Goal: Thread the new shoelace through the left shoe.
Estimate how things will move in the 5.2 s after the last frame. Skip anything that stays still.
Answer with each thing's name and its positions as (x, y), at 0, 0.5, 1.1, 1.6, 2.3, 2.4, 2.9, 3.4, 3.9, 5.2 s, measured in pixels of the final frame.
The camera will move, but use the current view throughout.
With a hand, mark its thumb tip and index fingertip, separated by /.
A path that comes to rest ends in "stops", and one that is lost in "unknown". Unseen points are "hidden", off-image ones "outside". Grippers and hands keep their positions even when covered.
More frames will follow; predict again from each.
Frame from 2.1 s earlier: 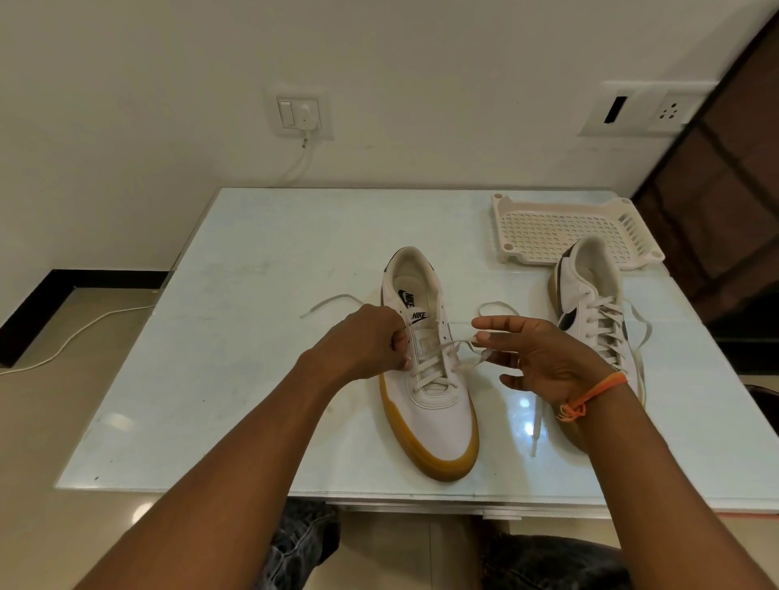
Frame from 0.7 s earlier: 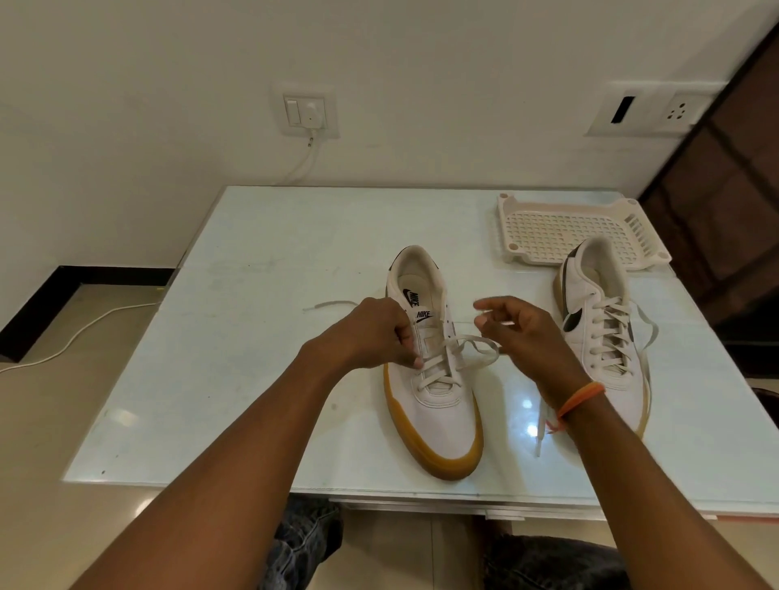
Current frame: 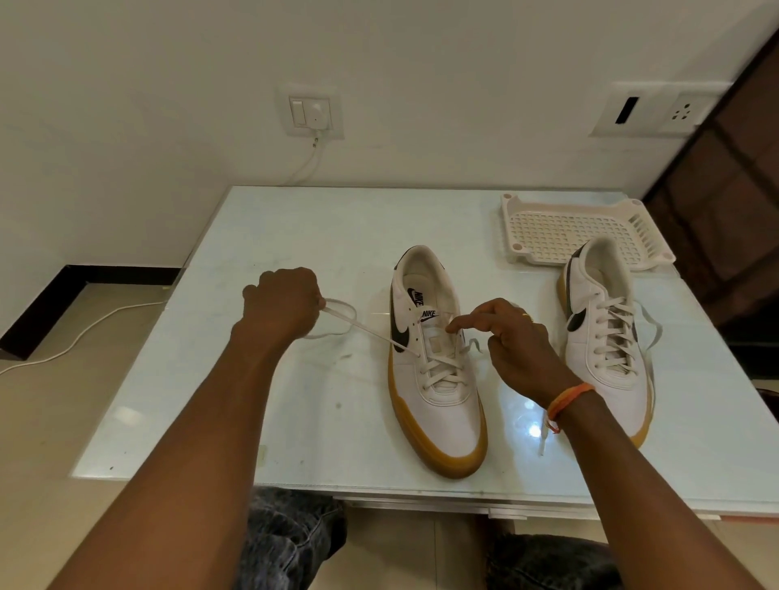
white sneaker with gum sole: (436, 362) (435, 362) (435, 363) (436, 362) (437, 362) (437, 363) (438, 362) (452, 370) (452, 370) (444, 358)
white flat shoelace: (426, 356) (429, 362) (429, 363) (433, 361) (430, 362) (431, 363) (438, 362) (497, 323) (452, 374) (451, 369)
left hand: (311, 296)/(313, 300) (410, 362)/(408, 345) (409, 358)/(400, 359) (402, 353)/(392, 359) (415, 352)/(409, 349) (417, 359)/(409, 355) (417, 362)/(419, 328) (493, 335)/(499, 323) (533, 430)/(524, 427) (411, 307)/(405, 321)
right hand: (501, 341)/(449, 328) (439, 365)/(441, 355) (438, 352)/(439, 350) (478, 340)/(445, 338) (468, 343)/(444, 348) (467, 342)/(444, 348) (463, 348)/(448, 345) (519, 310)/(512, 301) (645, 265)/(631, 245) (482, 314)/(470, 314)

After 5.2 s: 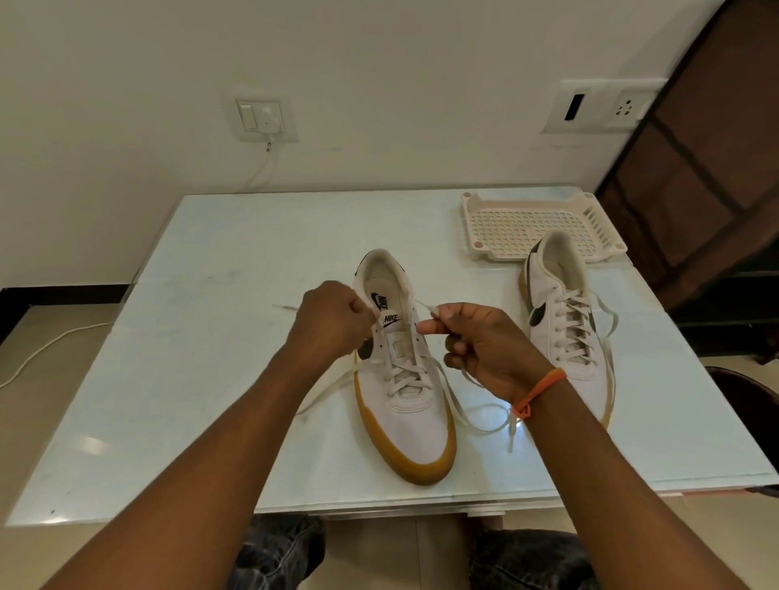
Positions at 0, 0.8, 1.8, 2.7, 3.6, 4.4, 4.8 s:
white sneaker with gum sole: (400, 366) (395, 373) (401, 377) (398, 378) (410, 378) stops
white flat shoelace: (415, 373) (397, 371) (403, 372) (396, 358) (411, 363) stops
left hand: (372, 313)/(366, 327) (385, 333)/(377, 336) (391, 348)/(388, 348) (282, 277)/(285, 288) (383, 331)/(375, 341) (366, 333)/(349, 363) (392, 348)/(390, 346)
right hand: (442, 316)/(431, 317) (402, 350)/(402, 349) (404, 347)/(408, 343) (416, 347)/(413, 344) (418, 338)/(439, 314) (423, 336)/(444, 323) (430, 356)/(434, 349)

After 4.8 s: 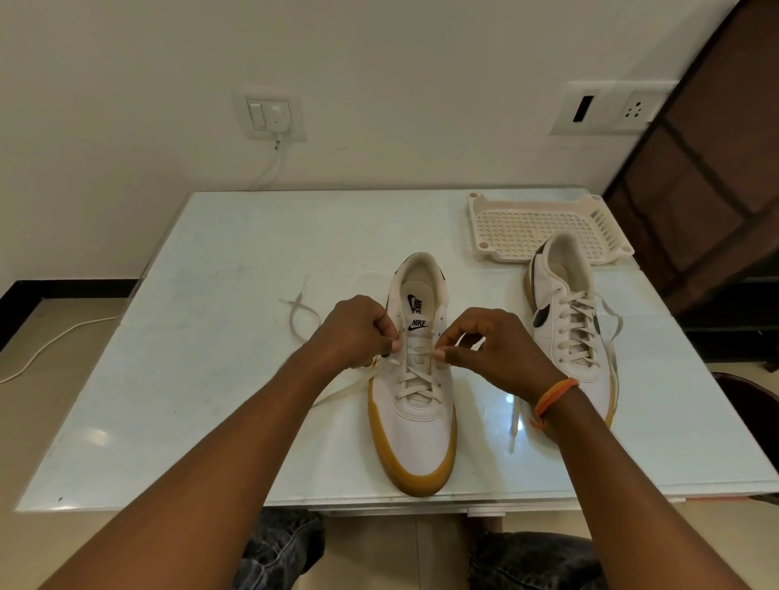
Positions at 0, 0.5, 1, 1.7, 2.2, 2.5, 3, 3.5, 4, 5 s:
white sneaker with gum sole: (415, 373) (407, 374) (403, 375) (405, 376) (401, 376) (401, 376) (408, 376) (411, 382) (405, 392) (405, 392)
white flat shoelace: (416, 361) (414, 359) (415, 362) (407, 359) (405, 359) (412, 364) (410, 361) (409, 369) (367, 367) (409, 349)
left hand: (395, 346)/(393, 344) (394, 354)/(390, 343) (395, 342)/(389, 345) (337, 319)/(344, 318) (365, 328)/(360, 324) (391, 350)/(391, 343) (351, 313)/(357, 326) (395, 381)/(375, 382) (374, 334)/(372, 339) (366, 356)/(370, 357)
right hand: (433, 354)/(437, 348) (434, 343)/(444, 341) (455, 308)/(465, 324) (444, 347)/(424, 332) (419, 359)/(424, 353) (435, 340)/(420, 330) (457, 336)/(428, 334) (429, 349)/(409, 328) (360, 379)/(357, 376) (457, 310)/(435, 327)

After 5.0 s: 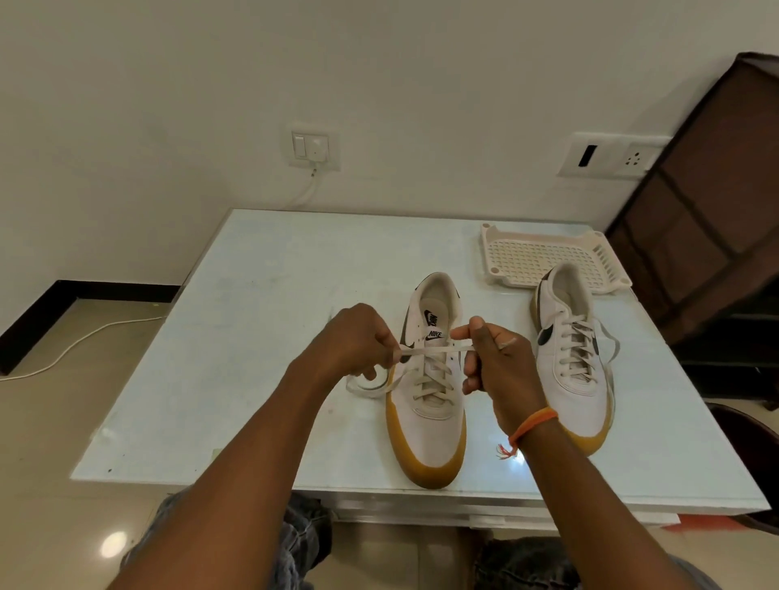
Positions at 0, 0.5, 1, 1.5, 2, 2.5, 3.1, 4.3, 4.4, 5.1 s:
white sneaker with gum sole: (428, 380) (428, 380) (428, 380) (444, 370) (445, 373) (442, 374) (443, 373) (436, 376) stops
white flat shoelace: (430, 353) (424, 363) (433, 377) (435, 373) stops
left hand: (392, 357)/(395, 358) (369, 373)/(361, 375) (464, 343)/(455, 338) (428, 335)/(431, 338) (435, 351)/(448, 357) (442, 351)/(448, 351) (446, 349)/(448, 353) (445, 353)/(447, 353) (447, 353)/(448, 354) (446, 357)/(444, 364)
right hand: (473, 320)/(453, 334) (467, 348)/(458, 348) (460, 340)/(461, 341) (473, 349)/(474, 347) (467, 362)/(465, 353) (461, 367)/(462, 356) (467, 352)/(470, 357) (455, 357)/(461, 359) (458, 357)/(460, 356) (461, 365)/(461, 351)

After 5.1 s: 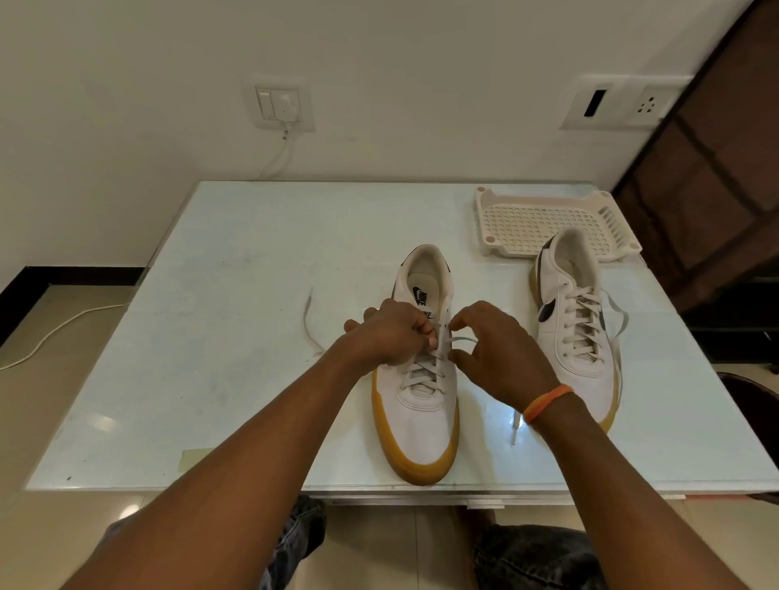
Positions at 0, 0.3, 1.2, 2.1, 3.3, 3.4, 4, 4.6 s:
white sneaker with gum sole: (419, 367) (421, 367) (422, 366) (420, 366) (377, 409) stops
white flat shoelace: (430, 362) (437, 352) (432, 353) (431, 357) (406, 350) (397, 341) (350, 366) (406, 354)
left hand: (436, 340)/(433, 349) (452, 331)/(440, 347) (427, 268)/(430, 345) (436, 307)/(432, 348) (403, 331)/(401, 348) (404, 321)/(403, 345) (324, 243)/(332, 264) (403, 299)/(397, 312)
right hand: (452, 349)/(452, 333) (490, 317)/(495, 323) (455, 349)/(456, 333) (470, 333)/(461, 337) (402, 353)/(398, 320) (380, 357)/(378, 351) (375, 410)/(373, 392) (400, 335)/(417, 300)

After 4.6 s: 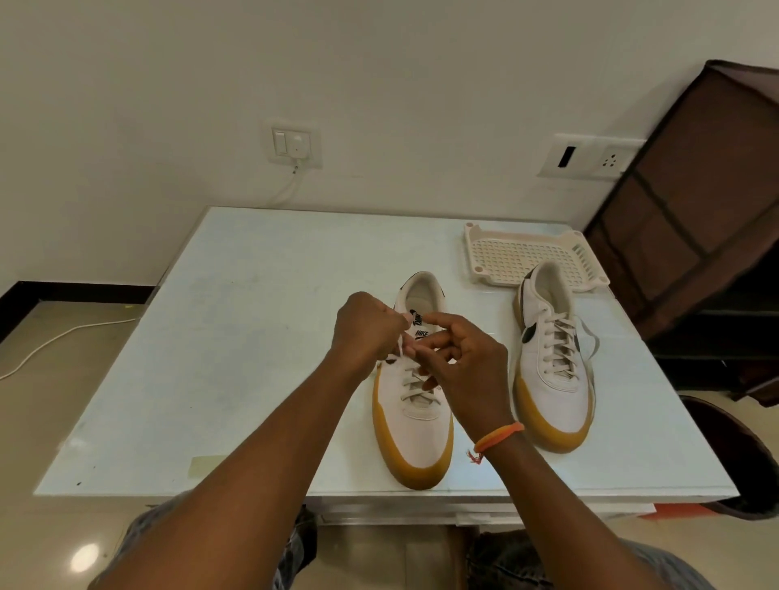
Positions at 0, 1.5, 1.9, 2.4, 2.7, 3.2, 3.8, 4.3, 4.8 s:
white sneaker with gum sole: (413, 381) (432, 372) (433, 372) (430, 374) (427, 375) (425, 375) (420, 376) stops
white flat shoelace: (409, 365) (426, 376) (428, 373) (430, 373) (437, 361) stops
left hand: (406, 318)/(400, 329) (424, 336)/(424, 331) (425, 338)/(429, 338) (436, 340)/(434, 338) (436, 341)/(434, 345) (436, 342)/(437, 345) (434, 342)/(435, 348) (435, 343)/(431, 346) (408, 317)/(427, 323)
right hand: (406, 348)/(421, 318) (462, 339)/(461, 337) (451, 348)/(449, 336) (445, 345)/(447, 343) (512, 316)/(508, 316) (446, 344)/(450, 341) (473, 331)/(475, 317) (488, 323)/(489, 328) (507, 320)/(505, 312)

